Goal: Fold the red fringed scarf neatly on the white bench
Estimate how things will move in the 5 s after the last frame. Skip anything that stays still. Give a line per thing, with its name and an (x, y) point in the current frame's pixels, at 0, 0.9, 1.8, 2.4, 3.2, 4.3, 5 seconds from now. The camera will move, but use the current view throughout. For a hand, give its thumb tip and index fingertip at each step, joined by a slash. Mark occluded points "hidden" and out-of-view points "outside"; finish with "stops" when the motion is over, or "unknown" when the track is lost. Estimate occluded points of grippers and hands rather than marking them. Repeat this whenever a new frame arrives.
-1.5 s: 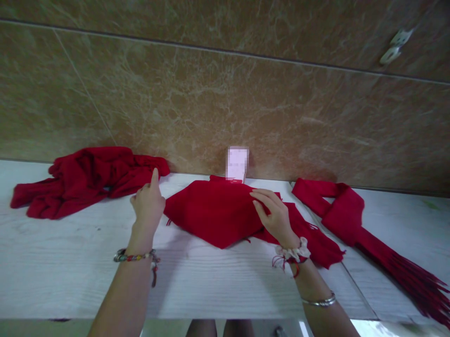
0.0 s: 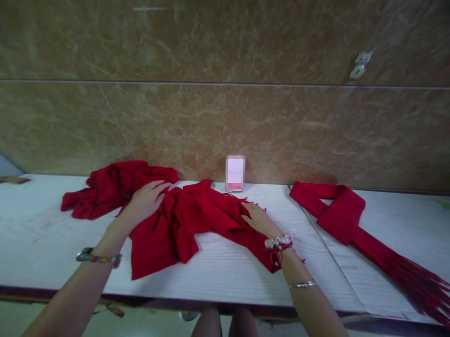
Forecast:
red fringed scarf: (191, 219) (196, 214) (198, 213) (186, 214) (187, 211) (211, 226) (197, 236)
left hand: (164, 193)/(171, 185) (209, 218)/(211, 202) (207, 217)/(209, 199) (204, 223)/(221, 214) (206, 221)/(217, 218) (197, 220)/(206, 217) (193, 219)/(199, 211)
right hand: (242, 215)/(238, 203) (244, 209)/(238, 199) (242, 209)/(237, 211) (223, 226)/(218, 225) (255, 212)/(250, 210) (312, 207)/(312, 206) (289, 216)/(276, 208)

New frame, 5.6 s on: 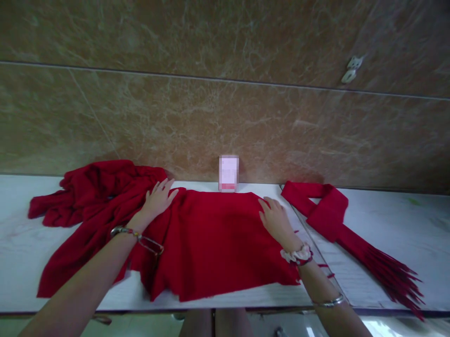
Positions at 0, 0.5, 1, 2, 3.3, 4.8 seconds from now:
red fringed scarf: (187, 242) (168, 246) (171, 250) (182, 253) (188, 252) (184, 250)
left hand: (175, 191)/(174, 181) (133, 207)/(148, 203) (148, 216)/(156, 211) (210, 203)/(207, 195) stops
right hand: (260, 212)/(257, 201) (238, 231)/(235, 217) (251, 239)/(253, 220) (248, 206)/(247, 200) (262, 201)/(257, 196) (264, 202)/(266, 201)

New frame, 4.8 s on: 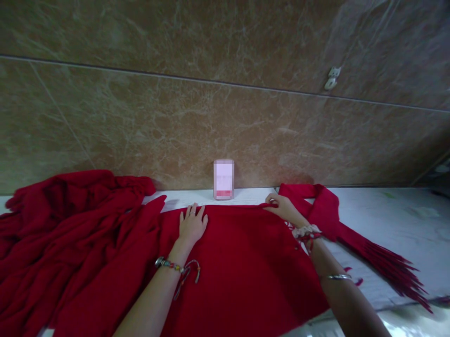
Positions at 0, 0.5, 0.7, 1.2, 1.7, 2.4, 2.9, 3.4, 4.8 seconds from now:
left hand: (203, 215)/(202, 206) (204, 216)/(202, 207) (204, 216)/(202, 206) (203, 214)/(199, 205) (201, 214)/(197, 205) (201, 224)/(196, 211) (197, 224)/(204, 212) (216, 227)/(216, 214) unknown
right hand: (264, 207)/(266, 205) (271, 191)/(269, 187) (275, 187)/(273, 185) (245, 222)/(243, 211) (270, 219)/(263, 210) (284, 229)/(275, 219) (280, 242)/(272, 241) (298, 233)/(295, 233) (284, 228)/(277, 225)

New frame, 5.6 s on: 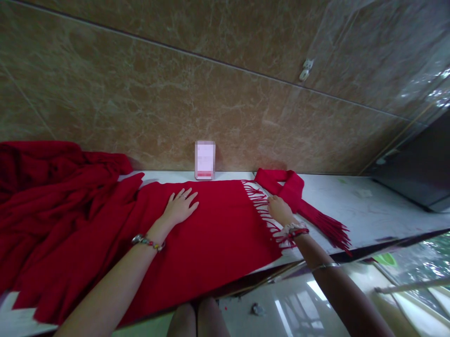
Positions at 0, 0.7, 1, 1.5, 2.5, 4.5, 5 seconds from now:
left hand: (197, 202)/(196, 194) (203, 210)/(203, 198) (207, 215)/(210, 203) (208, 219)/(213, 208) (208, 218)/(213, 207) (208, 218)/(213, 207) (205, 210)/(203, 199)
right hand: (270, 205)/(266, 203) (279, 222)/(272, 224) (269, 224)/(263, 225) (279, 218)/(273, 224) (295, 229)/(290, 234) unknown

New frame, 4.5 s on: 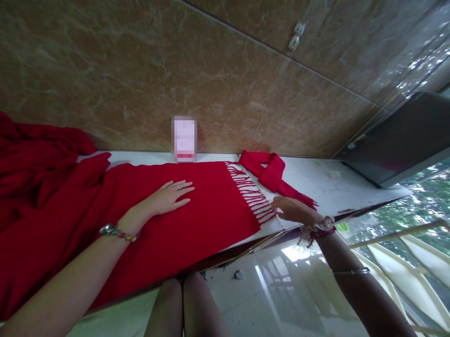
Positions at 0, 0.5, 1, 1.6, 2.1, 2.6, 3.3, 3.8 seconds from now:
red fringed scarf: (134, 230) (136, 230) (136, 231) (140, 229) stops
left hand: (189, 200)/(194, 189) (186, 192)/(184, 181) (179, 186)/(174, 176) (180, 175)/(172, 166) (180, 174)/(172, 167) unknown

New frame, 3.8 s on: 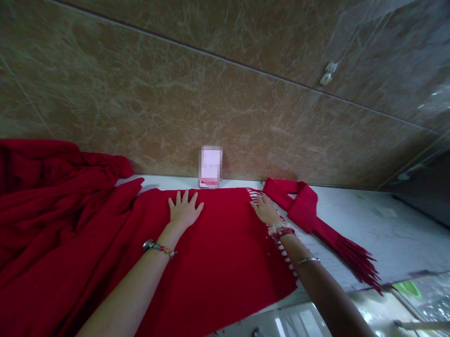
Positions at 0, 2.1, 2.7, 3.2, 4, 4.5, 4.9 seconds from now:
red fringed scarf: (159, 262) (169, 253) (166, 256) (157, 265) (151, 263) stops
left hand: (201, 203)/(195, 193) (240, 205)/(238, 195) (239, 203)/(234, 192) (214, 211)/(208, 199) (211, 213)/(209, 201) (217, 219)/(218, 206) (218, 223)/(220, 210)

